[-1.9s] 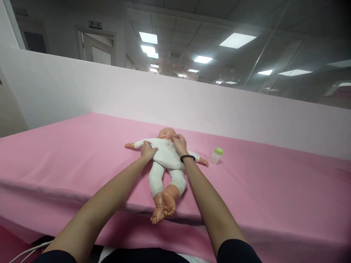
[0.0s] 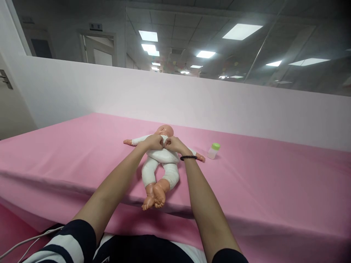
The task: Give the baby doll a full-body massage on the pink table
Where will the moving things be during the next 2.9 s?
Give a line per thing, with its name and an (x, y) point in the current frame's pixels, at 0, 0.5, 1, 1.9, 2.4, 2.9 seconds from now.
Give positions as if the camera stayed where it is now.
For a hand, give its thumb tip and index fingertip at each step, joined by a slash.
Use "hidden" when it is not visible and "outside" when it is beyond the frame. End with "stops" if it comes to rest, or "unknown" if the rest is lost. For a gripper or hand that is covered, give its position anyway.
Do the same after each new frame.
left hand: (162, 148)/(162, 149) (163, 151)/(163, 149) (160, 153)/(160, 153) (162, 156)/(161, 154) unknown

